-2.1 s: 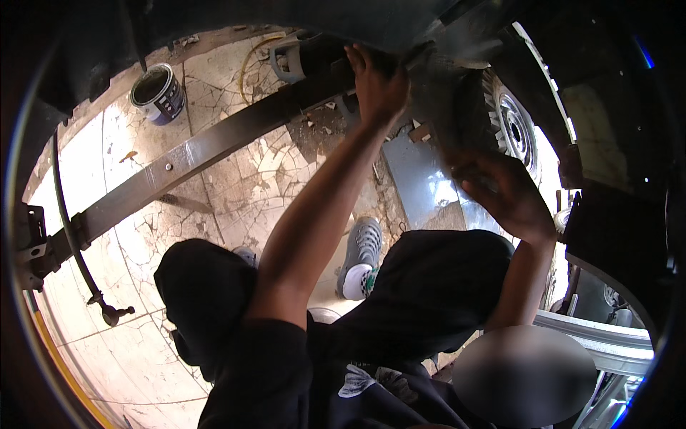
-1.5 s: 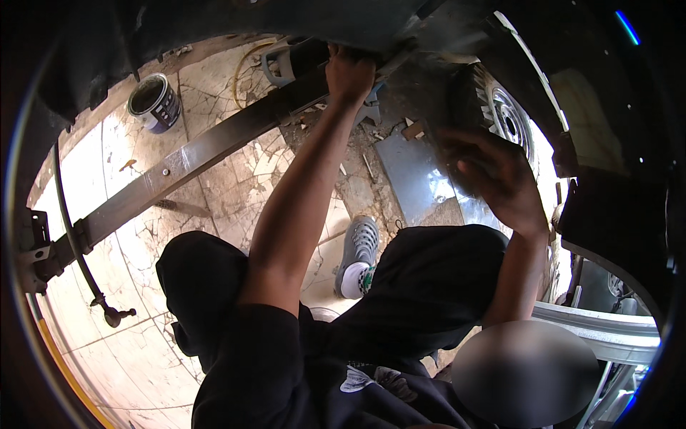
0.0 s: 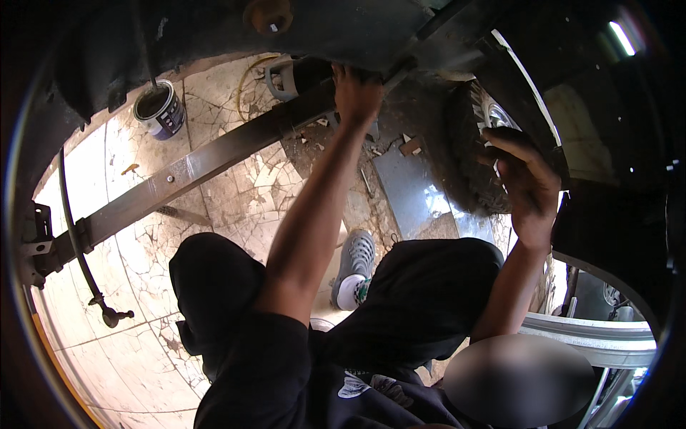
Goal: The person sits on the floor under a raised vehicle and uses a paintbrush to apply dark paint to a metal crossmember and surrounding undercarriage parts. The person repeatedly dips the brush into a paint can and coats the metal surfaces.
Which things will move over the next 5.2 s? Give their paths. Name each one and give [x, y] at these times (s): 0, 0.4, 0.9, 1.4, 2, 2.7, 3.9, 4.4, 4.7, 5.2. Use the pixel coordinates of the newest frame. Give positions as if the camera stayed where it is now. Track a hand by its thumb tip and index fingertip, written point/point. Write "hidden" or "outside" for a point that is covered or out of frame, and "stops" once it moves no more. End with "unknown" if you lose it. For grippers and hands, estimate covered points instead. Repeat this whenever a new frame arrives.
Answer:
wooden-handled wire brush: [184, 216] [184, 216] [184, 216] [184, 216] [184, 216] [184, 216] [193, 213] [219, 235] [181, 203] [167, 185]
small dark piece of sandpaper: hidden hidden hidden hidden [353, 118] [240, 173] [150, 223] [155, 168] [121, 184] [109, 206]
left hand: [379, 82]/[344, 52] [383, 92]/[344, 60] [372, 85]/[340, 51] [367, 80]/[354, 61] [346, 127]/[353, 103] [237, 159]/[246, 157] [143, 207]/[148, 210] [154, 145]/[168, 143] [120, 152]/[131, 157] [103, 170]/[115, 180]
right hand: [502, 167]/[493, 137] [530, 185]/[527, 161] [514, 191]/[499, 168] [504, 208]/[496, 168] [471, 174]/[462, 134] [306, 143]/[297, 131] [219, 221]/[218, 205] [268, 250]/[266, 222] [239, 217]/[227, 185] [217, 198]/[204, 165]

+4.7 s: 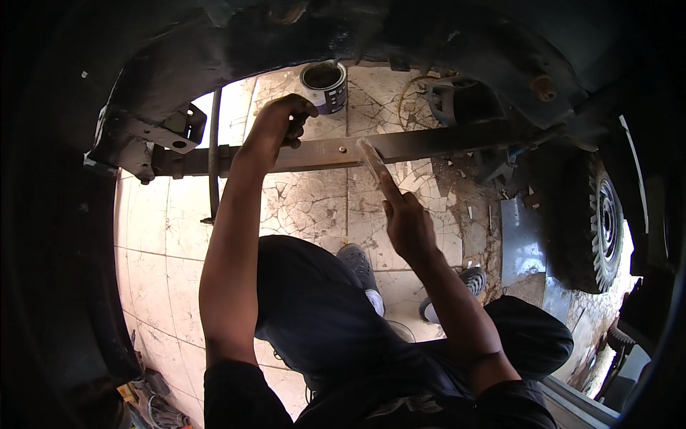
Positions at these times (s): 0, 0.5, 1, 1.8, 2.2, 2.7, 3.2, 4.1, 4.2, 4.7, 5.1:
wooden-handled wire brush: [379, 172] [364, 150] [349, 138] [338, 171] [322, 146] [312, 132] [315, 139] [308, 168] [309, 166] [306, 161] [284, 135]
small dark piece of sandpaper: [293, 133] [268, 147] [271, 158] hidden hidden hidden hidden hidden hidden hidden hidden
left hand: [302, 105]/[311, 114] [275, 113]/[283, 128] [285, 126]/[290, 134] [233, 244]/[223, 250] [223, 224]/[222, 227] [243, 215]/[239, 224] [234, 221]/[230, 228] [234, 223]/[229, 230] [228, 225]/[224, 231] [222, 221]/[221, 228] [220, 215]/[220, 222]
right hand: [389, 206]/[388, 174] [373, 182]/[369, 150] [354, 164]/[353, 136] [345, 206]/[344, 175] [327, 175]/[327, 144] [316, 160]/[316, 131] [318, 164]/[320, 134] [315, 195]/[314, 162] [318, 201]/[318, 168] [320, 193]/[319, 159] [293, 168]/[293, 134]

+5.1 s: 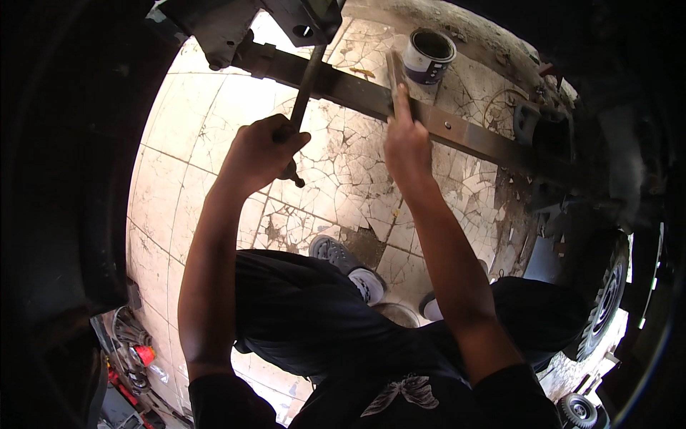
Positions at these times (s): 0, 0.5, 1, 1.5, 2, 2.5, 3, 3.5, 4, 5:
wooden-handled wire brush: [399, 84] [360, 66] [345, 69] [343, 64] [317, 65] [324, 67] [335, 79] [346, 86] [351, 87] [338, 96]
dark metal steering rod with ball joint: [303, 97] [305, 100] [308, 96] [304, 93] [268, 92] [267, 94] [270, 89] [269, 93] [251, 91] [232, 88]
left hand: [301, 137]/[295, 145] [294, 138]/[273, 142] [301, 151]/[286, 146] [296, 147]/[286, 141] [253, 139]/[246, 132] [259, 137]/[251, 127] [258, 138]/[251, 127] [258, 138]/[246, 114] [238, 128]/[240, 108] [230, 115]/[204, 84]
right hand: [392, 121]/[407, 87] [352, 94]/[368, 62] [329, 99]/[355, 71] [328, 94]/[353, 67] [308, 92]/[325, 56] [319, 100]/[333, 61] [329, 119]/[349, 80] [335, 129]/[357, 93] [340, 123]/[363, 88] [319, 131]/[348, 97]

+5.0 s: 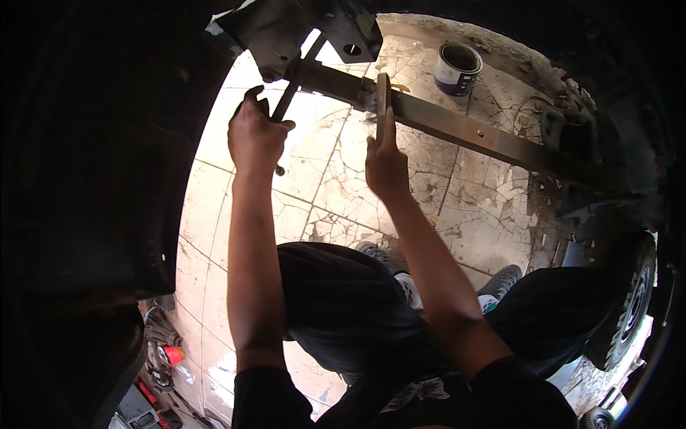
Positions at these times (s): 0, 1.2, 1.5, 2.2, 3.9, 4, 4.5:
wooden-handled wire brush: [384, 108] [389, 104] [391, 114] [384, 117] [393, 88] [393, 89] [385, 75]
dark metal steering rod with ball joint: [286, 99] [294, 93] [300, 83] [298, 82] [287, 99] stops
left hand: [287, 122]/[261, 94] [281, 109]/[278, 107] [314, 101]/[308, 102] [334, 102]/[326, 102] [377, 146]/[371, 128] [372, 148]/[366, 129] [355, 148]/[361, 133]
right hand: [368, 140]/[393, 109] [378, 139]/[400, 106] [379, 152]/[404, 120] [370, 152]/[398, 121] [380, 113]/[385, 96] [380, 118]/[392, 89] [383, 108]/[398, 76]

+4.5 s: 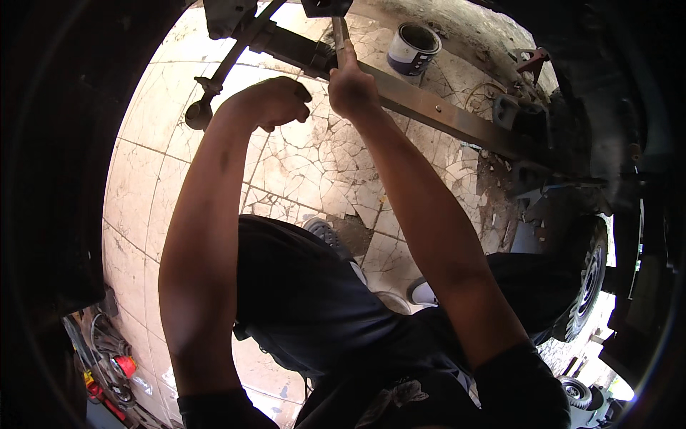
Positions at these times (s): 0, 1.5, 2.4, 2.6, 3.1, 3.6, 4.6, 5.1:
wooden-handled wire brush: [342, 41] [344, 65] [330, 59] [311, 72] [385, 82] [362, 68] [447, 97] [448, 92]
left hand: [302, 116]/[308, 101] [249, 147]/[252, 130] [259, 133]/[262, 117] [263, 129]/[267, 113] [321, 127]/[321, 107] [354, 102]/[357, 81] [420, 86]/[421, 74] [426, 93]/[425, 84]
right hand: [335, 76]/[355, 43] [343, 106]/[349, 66] [327, 101]/[332, 55] [317, 117]/[320, 62] [383, 117]/[391, 81] [359, 112]/[371, 73] [439, 129]/[457, 103] [438, 117]/[457, 95]

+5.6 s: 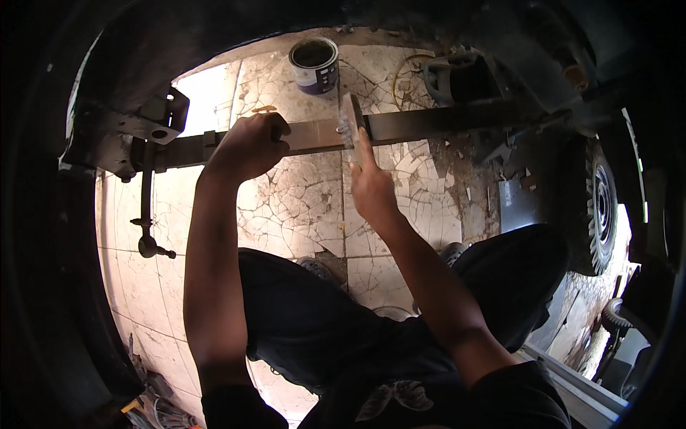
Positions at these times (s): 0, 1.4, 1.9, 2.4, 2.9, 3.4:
wooden-handled wire brush: [355, 129] [359, 109] [372, 133] [385, 148] [377, 143] [359, 121]
left hand: [282, 146]/[281, 134] [297, 153]/[297, 143] [286, 153]/[287, 138] [273, 164]/[281, 143] [288, 163]/[287, 135] [301, 151]/[293, 126]
right hand: [353, 166]/[367, 130] [359, 141]/[371, 107] [371, 171]/[383, 133] [387, 184]/[399, 145] [379, 180]/[391, 142] [361, 157]/[373, 122]

